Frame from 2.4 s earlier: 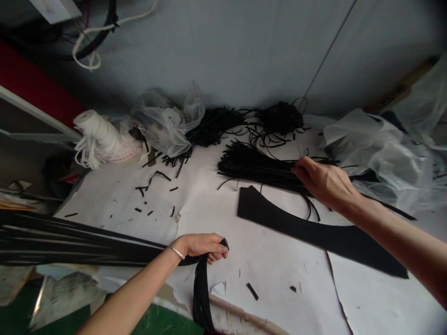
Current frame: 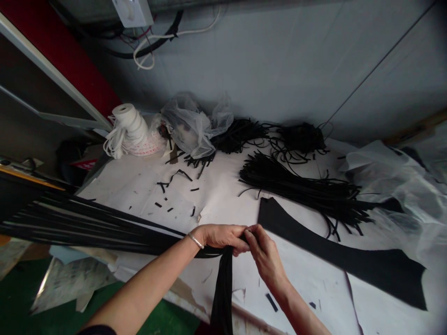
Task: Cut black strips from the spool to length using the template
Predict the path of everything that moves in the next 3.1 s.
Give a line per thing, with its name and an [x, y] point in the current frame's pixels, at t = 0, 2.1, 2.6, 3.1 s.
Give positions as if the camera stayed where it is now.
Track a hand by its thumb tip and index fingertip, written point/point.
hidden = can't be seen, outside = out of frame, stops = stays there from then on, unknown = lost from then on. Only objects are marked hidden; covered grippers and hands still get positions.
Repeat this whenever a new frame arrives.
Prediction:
long bundle of black strips: [164, 242] hidden outside outside
black curved template: [339, 255] [351, 292] [356, 300] [356, 300]
left hand: [251, 254]/[255, 246] [374, 320]/[386, 299] outside outside

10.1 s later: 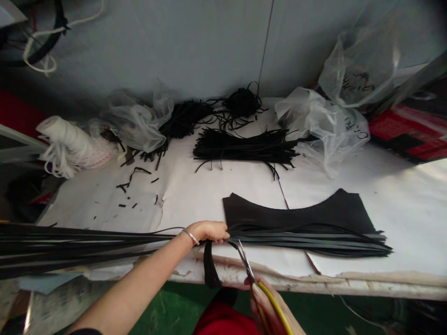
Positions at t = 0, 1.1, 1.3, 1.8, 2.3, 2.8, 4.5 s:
long bundle of black strips: [150, 244] [138, 236] [139, 236] [133, 239] [130, 240] [128, 242] [105, 265]
yellow-handled scissors: [255, 287] [231, 259] [231, 259] [231, 261] [231, 258] [232, 256] outside
right hand: [253, 288]/[246, 283] [222, 253]/[221, 254] [221, 255]/[222, 258] [222, 258]/[222, 258] [223, 254]/[223, 254] [223, 256]/[225, 257] unknown

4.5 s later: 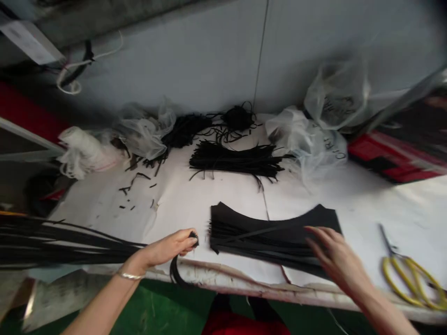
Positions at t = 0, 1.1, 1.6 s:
long bundle of black strips: [105, 251] [119, 260] [132, 253]
left hand: [201, 240]/[195, 248] [184, 248]/[194, 228] [187, 254]/[198, 232]

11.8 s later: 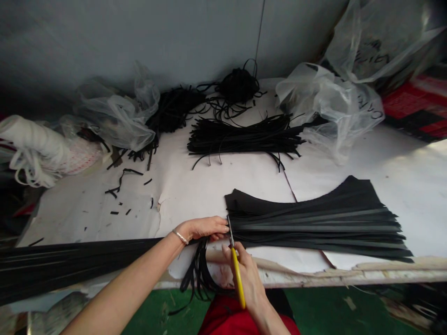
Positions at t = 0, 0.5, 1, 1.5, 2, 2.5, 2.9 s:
long bundle of black strips: [126, 252] [129, 254] [148, 254] [138, 264] [130, 269] [129, 265] [128, 264]
yellow-handled scissors: [234, 254] [350, 234] outside outside stops

